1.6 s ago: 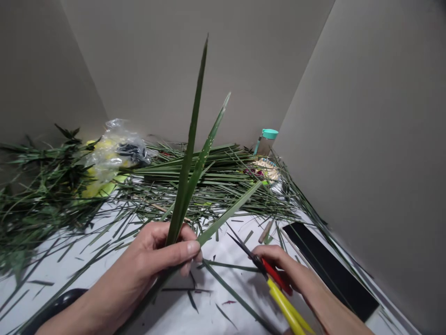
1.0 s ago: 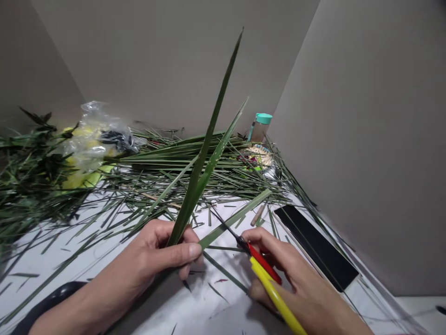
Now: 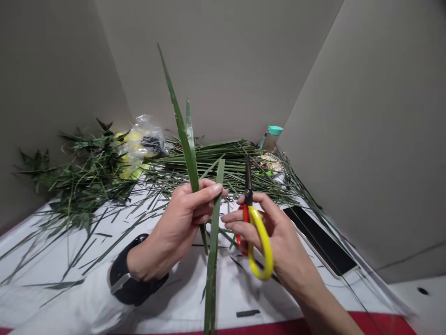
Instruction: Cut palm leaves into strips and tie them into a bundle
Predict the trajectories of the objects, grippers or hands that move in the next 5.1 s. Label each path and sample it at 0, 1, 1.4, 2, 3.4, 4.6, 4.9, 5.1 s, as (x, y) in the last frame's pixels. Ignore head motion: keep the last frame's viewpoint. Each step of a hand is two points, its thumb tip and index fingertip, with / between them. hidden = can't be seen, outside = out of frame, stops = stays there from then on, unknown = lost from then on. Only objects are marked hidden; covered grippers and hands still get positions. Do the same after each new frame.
scissors with yellow and red handles: (251, 221) (240, 218) (236, 218) (243, 249) (242, 254) (239, 235) stops
small bunch of green palm leaves: (197, 186) (208, 182) (207, 187) (196, 184) (203, 198) (213, 201) (214, 206) (216, 209)
left hand: (224, 187)/(219, 196) (233, 199)/(217, 207) (227, 200)/(217, 207) (209, 201)/(200, 203) (220, 224)/(202, 221) (232, 228)/(215, 228) (235, 231)/(220, 233) (239, 233)/(220, 233)
right hand: (227, 223)/(239, 208) (216, 218)/(229, 201) (219, 220)/(226, 209) (230, 276)/(229, 251) (227, 286)/(230, 259) (234, 216)/(217, 210) (230, 212)/(229, 209) (230, 206)/(234, 200)

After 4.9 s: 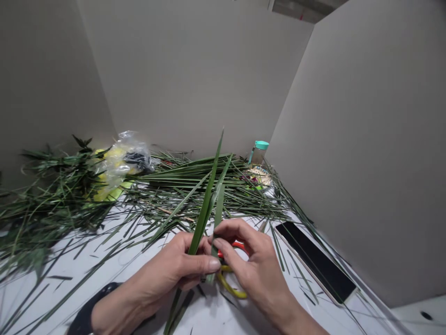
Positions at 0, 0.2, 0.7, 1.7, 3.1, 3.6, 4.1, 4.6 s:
small bunch of green palm leaves: (200, 233) (201, 237) (204, 231) (212, 237) (217, 237) (221, 238) (222, 238) (225, 240)
left hand: (224, 264)/(206, 267) (228, 266)/(207, 267) (210, 226)/(215, 247) (210, 232)/(211, 266) (219, 234)/(213, 262) (221, 240)/(216, 274) (218, 252)/(212, 247) (227, 245)/(215, 271)
right hand: (217, 240)/(216, 236) (217, 232)/(222, 224) (223, 229)/(224, 230) (213, 237)/(219, 245) (219, 228)/(221, 238) (222, 230)/(224, 245) (236, 219)/(229, 223) (240, 220)/(245, 205)

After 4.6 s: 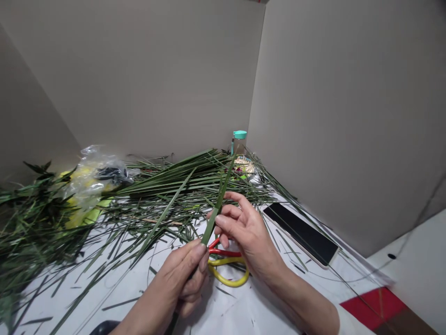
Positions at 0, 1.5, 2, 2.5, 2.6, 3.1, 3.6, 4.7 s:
scissors with yellow and red handles: (222, 258) (222, 258) (222, 258) (211, 262) (213, 261) (221, 231) (224, 243) (223, 246)
small bunch of green palm leaves: (206, 239) (200, 260) (197, 255) (180, 231) (175, 226) (166, 219) (173, 223) (183, 232)
left hand: (209, 244)/(202, 271) (205, 245)/(217, 258) (206, 245)/(212, 263) (187, 230)/(182, 252) (181, 225)/(179, 244) (166, 217)/(172, 232) (170, 222)/(175, 232) (175, 231)/(185, 223)
right hand: (216, 216)/(222, 199) (205, 224)/(204, 232) (201, 227)/(199, 229) (223, 252)/(219, 256) (231, 259)/(222, 263) (220, 246)/(213, 217) (214, 273)/(208, 230) (209, 258)/(208, 241)

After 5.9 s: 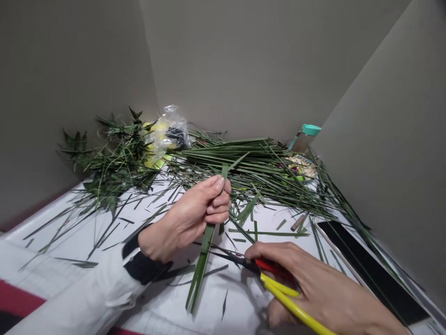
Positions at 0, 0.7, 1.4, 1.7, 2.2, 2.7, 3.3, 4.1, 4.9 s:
scissors with yellow and red handles: (270, 278) (262, 286) (261, 285) (261, 286) (268, 280) (264, 284) (263, 285) (263, 284) (263, 263)
small bunch of green palm leaves: (210, 231) (212, 240) (214, 240) (213, 237) (206, 228) (210, 235) (214, 237) (215, 239) (218, 216)
left hand: (228, 182)/(225, 193) (231, 185)/(231, 195) (233, 187)/(234, 197) (232, 187)/(233, 198) (225, 180)/(223, 187) (229, 183)/(229, 193) (231, 185)/(231, 195) (233, 188)/(233, 197) (231, 185)/(229, 196)
right hand: (259, 302)/(245, 267) (246, 319)/(239, 280) (240, 296)/(251, 301) (240, 294)/(259, 307) (254, 321)/(248, 272) (255, 334)/(250, 286) (252, 314)/(246, 291) (246, 303)/(241, 281) (246, 265)/(258, 272)

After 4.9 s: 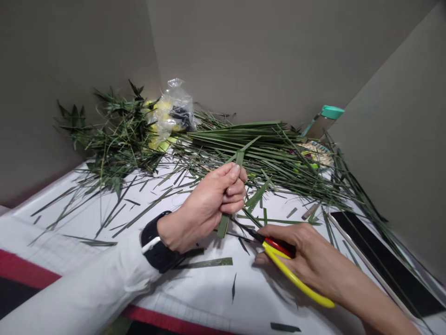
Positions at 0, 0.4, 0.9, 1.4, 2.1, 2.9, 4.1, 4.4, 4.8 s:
scissors with yellow and red handles: (275, 249) (265, 227) (306, 235) stops
small bunch of green palm leaves: (230, 200) (238, 207) (283, 212) (287, 212) (274, 235) (276, 240) (282, 216) (276, 235) (282, 210)
left hand: (244, 168)/(243, 179) (256, 174)/(253, 192) (294, 212)/(279, 234) (285, 217)/(276, 234) (292, 229)/(278, 237) (282, 223)/(295, 244) (293, 222)/(282, 241) (284, 215)/(289, 241) (287, 210)/(278, 224)
right hand: (257, 250)/(269, 258) (270, 224)/(260, 212) (296, 195)/(297, 205) (303, 199)/(292, 208) (300, 232)/(282, 208) (299, 235)/(279, 212) (290, 209)/(284, 210) (289, 219)/(288, 217) (293, 211)/(288, 200)

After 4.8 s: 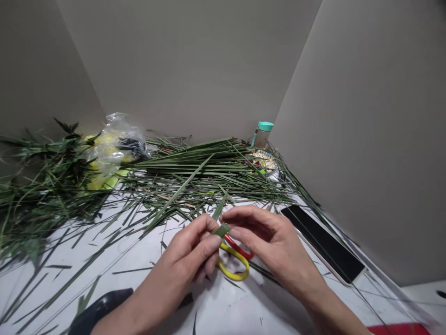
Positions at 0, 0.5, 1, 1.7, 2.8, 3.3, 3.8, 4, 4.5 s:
left hand: (225, 230)/(222, 246) (226, 236)/(222, 245) (222, 228)/(222, 247) (223, 234)/(218, 260) (229, 236)/(229, 251) (221, 230)/(226, 227) (223, 229)/(220, 225) (221, 227)/(223, 226) (224, 232)/(216, 238)
right hand: (228, 230)/(221, 221) (229, 229)/(221, 229) (223, 234)/(224, 230) (226, 233)/(220, 230) (221, 224)/(226, 238) (222, 223)/(231, 239) (224, 222)/(221, 230) (224, 222)/(221, 229) (224, 228)/(215, 232)

